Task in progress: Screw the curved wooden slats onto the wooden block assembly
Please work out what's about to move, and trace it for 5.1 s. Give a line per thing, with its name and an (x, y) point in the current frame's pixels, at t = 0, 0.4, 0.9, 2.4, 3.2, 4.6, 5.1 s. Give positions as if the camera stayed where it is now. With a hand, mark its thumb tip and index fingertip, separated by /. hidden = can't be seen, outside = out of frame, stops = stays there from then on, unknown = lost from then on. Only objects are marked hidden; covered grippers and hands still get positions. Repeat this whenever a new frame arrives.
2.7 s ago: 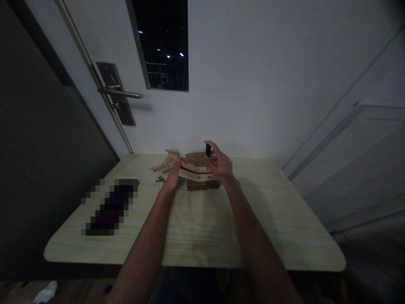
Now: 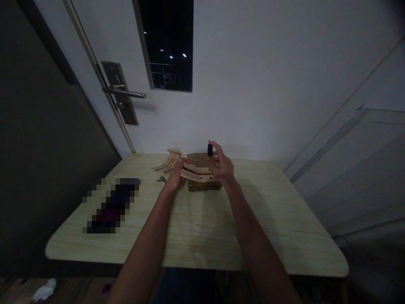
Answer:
right hand: (208, 158)/(210, 143) (207, 158)/(209, 144) (209, 157)/(211, 142) (214, 156)/(210, 143) (216, 156)/(207, 143) (210, 156)/(209, 143) (207, 157)/(207, 144)

